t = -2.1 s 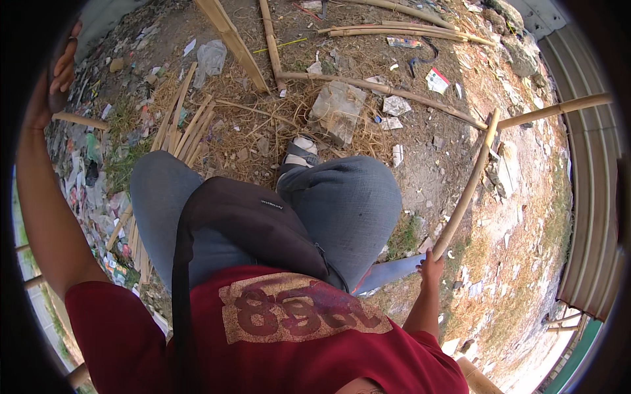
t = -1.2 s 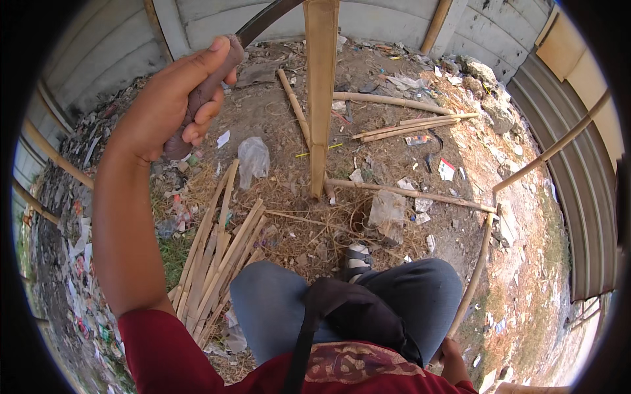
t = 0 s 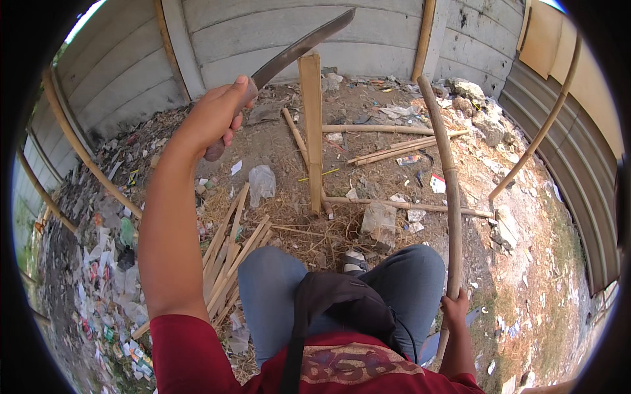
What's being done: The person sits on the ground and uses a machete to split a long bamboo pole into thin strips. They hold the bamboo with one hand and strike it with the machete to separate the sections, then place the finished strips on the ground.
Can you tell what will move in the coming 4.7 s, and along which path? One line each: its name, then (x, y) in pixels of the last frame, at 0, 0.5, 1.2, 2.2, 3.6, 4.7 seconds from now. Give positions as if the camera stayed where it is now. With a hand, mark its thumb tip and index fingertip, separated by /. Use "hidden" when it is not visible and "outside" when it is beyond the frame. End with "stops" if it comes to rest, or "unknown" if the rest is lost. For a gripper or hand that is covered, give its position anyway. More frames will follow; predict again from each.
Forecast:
machete with brown handle: (276, 65) (286, 63) (293, 67) (304, 66) stops
thick round bamboo stick: (454, 212) (536, 152) (566, 157) (460, 144) (464, 148) (583, 135)
left hand: (245, 74)/(248, 107) (256, 70)/(253, 104) (268, 73)/(262, 107) (285, 76)/(286, 108) (288, 70)/(284, 114) (293, 79)/(278, 107)
right hand: (444, 299)/(450, 290) (504, 255)/(511, 247) (526, 256)/(532, 251) (493, 256)/(501, 242) (494, 257)/(500, 205) (557, 205)/(584, 159)

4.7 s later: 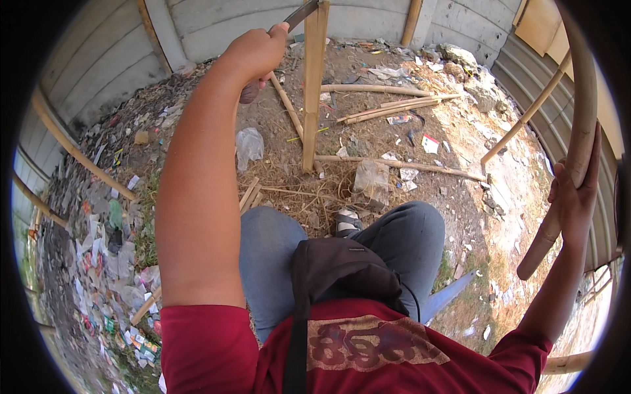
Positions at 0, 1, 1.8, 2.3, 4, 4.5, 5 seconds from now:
machete with brown handle: (295, 18) (296, 83) (300, 98) (292, 103) (293, 139) (298, 136) (292, 153)
thick round bamboo stick: (584, 103) (424, 145) (408, 151) (491, 120) (468, 231) (462, 145) (380, 170)
long split bamboo slat: (313, 84) (310, 86) (310, 94) (306, 90) (300, 109) (308, 107) (292, 114)
left hand: (287, 28)/(270, 57) (287, 79)/(269, 104) (290, 98)/(276, 116) (288, 117)/(268, 131) (285, 160)/(276, 166) (289, 158)/(279, 161) (280, 173)/(274, 178)
right hand: (559, 166)/(585, 126) (471, 225)/(464, 175) (458, 222)/(448, 181) (491, 167)/(498, 125) (453, 284)/(472, 263) (452, 197)/(467, 169) (429, 217)/(420, 187)

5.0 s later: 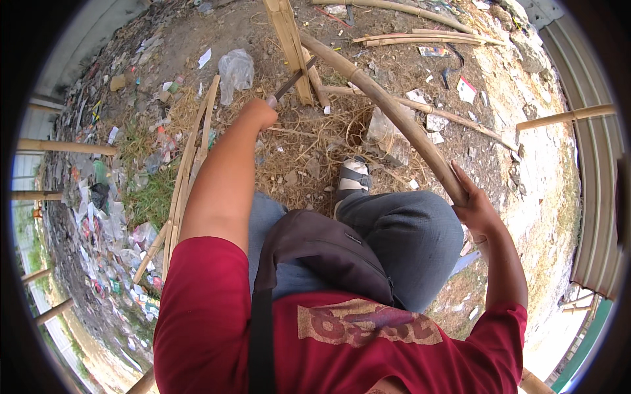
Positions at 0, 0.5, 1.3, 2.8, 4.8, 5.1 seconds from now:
machete with brown handle: (287, 86) (288, 92) (288, 102) (290, 115) (314, 118) (318, 119)
thick round bamboo stick: (406, 126) (392, 134) (391, 138) (476, 241) (496, 227) (496, 227)
long split bamboo slat: (287, 34) (284, 40) (280, 45) (247, 9) outside outside
left hand: (271, 113)/(264, 118) (275, 116)/(271, 109) (272, 132)/(267, 129) (298, 128)/(288, 135) unknown
right hand: (455, 207)/(454, 165) (447, 212)/(439, 173) (436, 209)/(444, 172) (482, 218)/(498, 211) (322, 121)/(322, 134) (324, 120)/(325, 134)

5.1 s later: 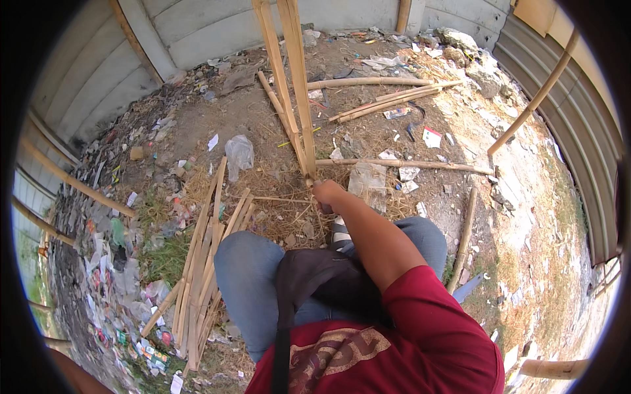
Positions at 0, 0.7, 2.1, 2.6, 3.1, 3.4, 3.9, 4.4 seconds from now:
machete with brown handle: (310, 183) (323, 183) (378, 183) (378, 188) (376, 200) (375, 180) (378, 147) (352, 93)
long split bamboo slat: (291, 79) (308, 84) (381, 87) (356, 98) (339, 105) (333, 108) (326, 118) (310, 123)
right hand: (315, 184)/(317, 195) (323, 194)/(327, 199) (390, 196)/(393, 206) (397, 206)/(396, 204) (385, 219)/(397, 223) (388, 202)/(397, 208) (379, 183)/(385, 186) (330, 133)/(343, 129)

